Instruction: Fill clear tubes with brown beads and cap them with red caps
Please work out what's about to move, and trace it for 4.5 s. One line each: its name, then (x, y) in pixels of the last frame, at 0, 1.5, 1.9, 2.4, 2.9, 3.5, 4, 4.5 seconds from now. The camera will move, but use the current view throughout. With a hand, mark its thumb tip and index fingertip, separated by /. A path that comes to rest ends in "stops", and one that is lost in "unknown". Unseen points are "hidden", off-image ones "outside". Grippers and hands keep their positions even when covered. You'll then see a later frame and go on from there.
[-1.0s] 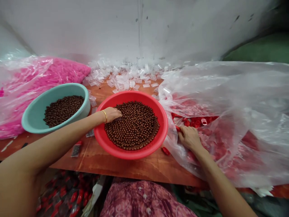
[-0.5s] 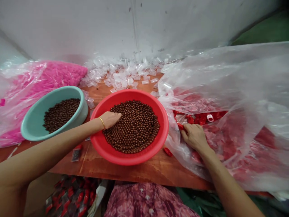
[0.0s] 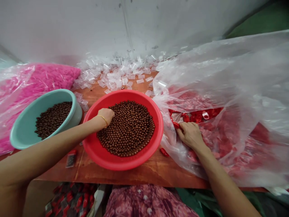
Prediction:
clear tube of brown beads: hidden (125, 121) (123, 113) (121, 111) (124, 112) (127, 114) (124, 112) (125, 115)
red cap: (176, 125) (132, 113) (135, 108) (130, 111) (127, 108) (122, 102) (119, 109) hidden
left hand: (110, 115)/(112, 118) (132, 129)/(128, 123) (126, 120)/(125, 119) (124, 116)/(123, 113) (126, 118)/(125, 114) (130, 119)/(128, 115) (127, 117)/(125, 113) (127, 120)/(126, 118)
right hand: (177, 127)/(179, 131) (126, 121)/(128, 119) (132, 113)/(137, 116) (125, 119)/(132, 118) (109, 113)/(119, 112) (115, 108)/(121, 109) (119, 110)/(120, 111) unknown

